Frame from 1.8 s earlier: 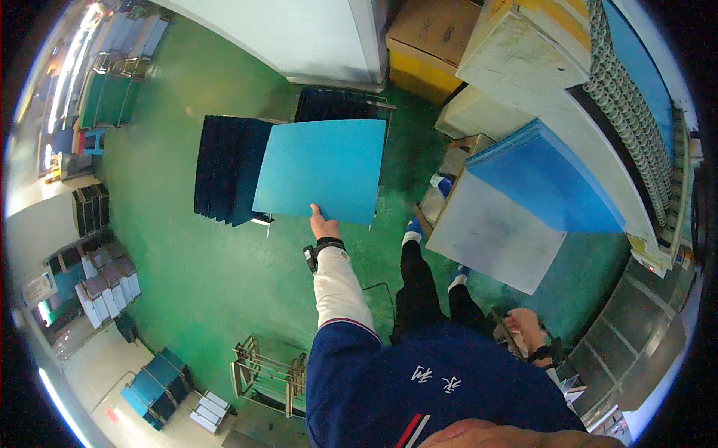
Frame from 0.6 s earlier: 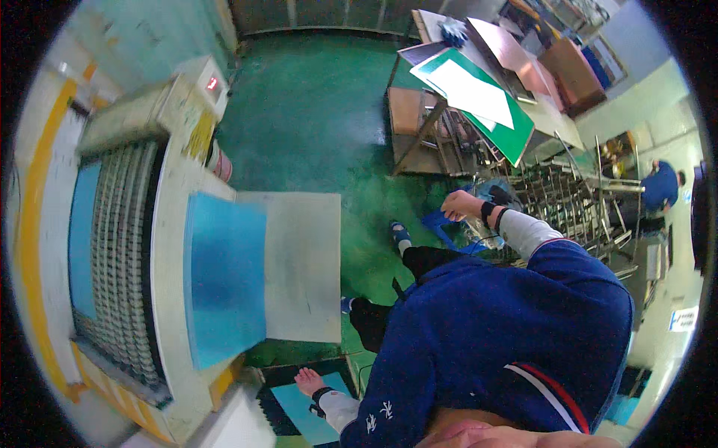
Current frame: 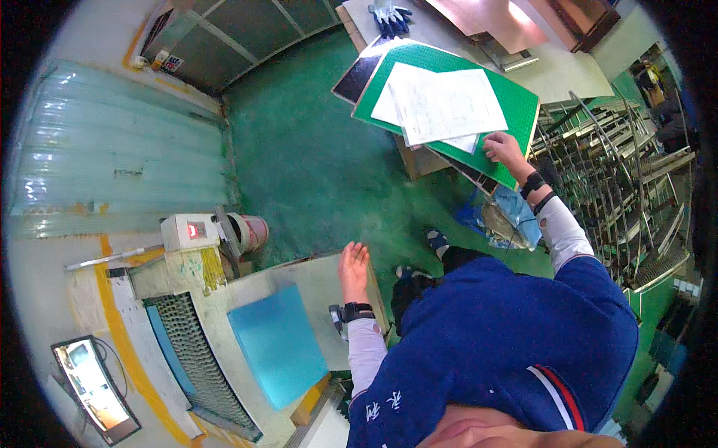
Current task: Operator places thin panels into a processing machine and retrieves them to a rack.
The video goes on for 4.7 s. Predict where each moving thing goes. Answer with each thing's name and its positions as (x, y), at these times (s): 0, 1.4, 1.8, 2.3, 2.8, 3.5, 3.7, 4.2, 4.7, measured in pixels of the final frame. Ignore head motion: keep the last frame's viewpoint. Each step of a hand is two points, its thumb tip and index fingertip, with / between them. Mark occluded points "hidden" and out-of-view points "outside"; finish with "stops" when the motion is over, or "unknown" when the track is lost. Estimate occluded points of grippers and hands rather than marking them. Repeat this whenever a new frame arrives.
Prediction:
green panel with pale back: (449, 112) (440, 91) (447, 92) (406, 107) (271, 229) (283, 267) (288, 237) (310, 189) (301, 210)
white paper sheets: (442, 106) (434, 114) (499, 126) (542, 83) (467, 101) (449, 86) (450, 76) (494, 87) (479, 91)
left hand: (347, 249)/(352, 244) (389, 129)/(390, 129) (417, 127)/(416, 120) (331, 166)/(339, 159) (283, 294)/(278, 284) (307, 299)/(305, 285) (305, 295)/(302, 280) (292, 269)/(295, 255) (301, 284)/(301, 268)
right hand: (486, 141)/(485, 140) (457, 112)/(460, 104) (522, 134)/(519, 130) (554, 100)/(546, 94) (497, 93)/(488, 91) (482, 72)/(471, 64) (488, 78)/(473, 66) (523, 92)/(520, 92) (504, 83)/(503, 85)

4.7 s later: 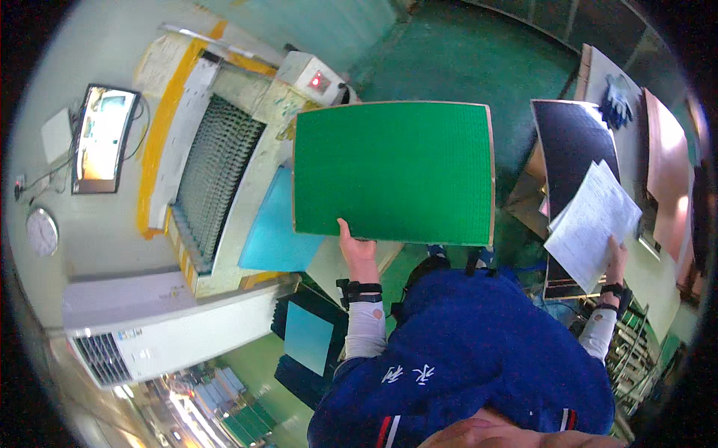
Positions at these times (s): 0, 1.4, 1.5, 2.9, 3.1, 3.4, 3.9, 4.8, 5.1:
green panel with pale back: (393, 171) (288, 197) (283, 198) (258, 219) (268, 226) (275, 241) (274, 247) (245, 214) (245, 213)
white paper sheets: (592, 225) (578, 213) stops
left hand: (340, 215)/(351, 203) (266, 251)/(272, 238) (263, 253)/(269, 240) (263, 274)/(264, 260) (272, 283)/(273, 270) (280, 298)/(280, 286) (283, 307)/(282, 294) (247, 264)/(249, 254) (250, 257)/(253, 248)
right hand: (613, 237)/(611, 236) (388, 224)/(391, 223) (382, 224)/(385, 223) (346, 201)/(345, 205) (363, 206)/(361, 208) (365, 214)/(361, 215) (357, 217)/(353, 219) (302, 205)/(301, 209) (297, 209)/(297, 213)

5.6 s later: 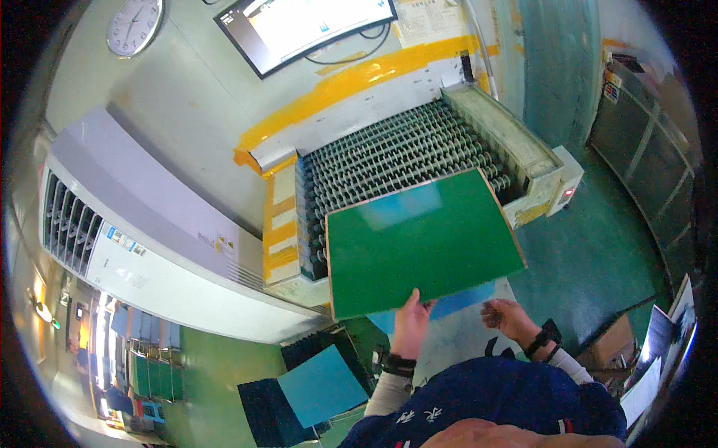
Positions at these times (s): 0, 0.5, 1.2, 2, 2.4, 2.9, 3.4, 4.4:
green panel with pale back: (422, 244) (412, 224) (412, 216) (409, 208) (413, 208) (413, 205) stops
left hand: (415, 293)/(415, 285) (410, 263)/(411, 257) (408, 254)/(412, 250) (395, 250)/(404, 254) (395, 246)/(403, 254) (393, 246)/(402, 253) (397, 244)/(406, 251) (404, 235)/(414, 240)
right hand: (497, 301)/(488, 305) (501, 310)/(494, 313) (502, 314)/(497, 318) (532, 291)/(527, 296) (556, 259)/(551, 262) (561, 223)/(557, 226) (514, 319)/(513, 324) (497, 391)/(494, 396)

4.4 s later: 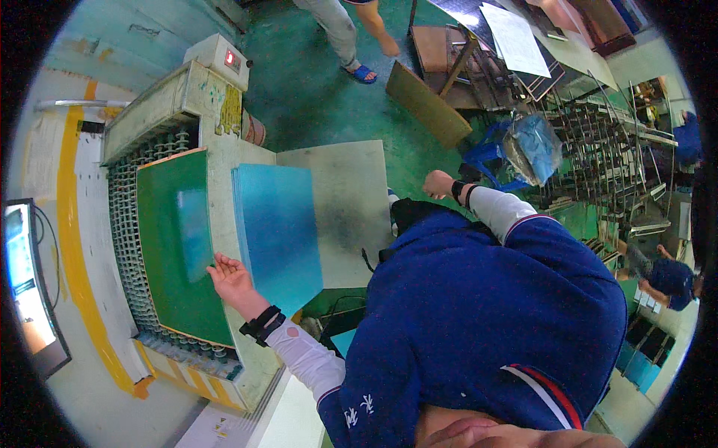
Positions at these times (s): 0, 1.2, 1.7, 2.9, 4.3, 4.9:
green panel with pale back: (179, 244) (177, 243) (167, 236) (147, 228) (134, 253) (153, 239)
left hand: (206, 268)/(215, 256) (212, 283)/(218, 274) (195, 282)/(195, 272) (195, 234)/(167, 249) (175, 312)/(177, 313) (188, 290)/(189, 283)
right hand: (422, 188)/(426, 192) (382, 145)/(386, 145) (331, 117)/(339, 117) (255, 71)/(256, 73) (265, 65)/(266, 67) (266, 66)/(267, 67)

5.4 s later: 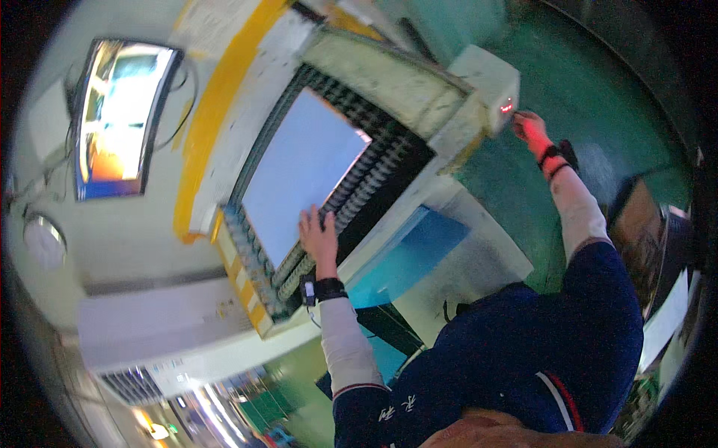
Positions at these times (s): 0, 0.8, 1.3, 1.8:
green panel with pale back: (301, 174) (297, 161) (291, 157) (291, 157)
left hand: (329, 215)/(314, 207) (331, 210)/(313, 201) (373, 237)/(355, 231) (369, 235)/(349, 230)

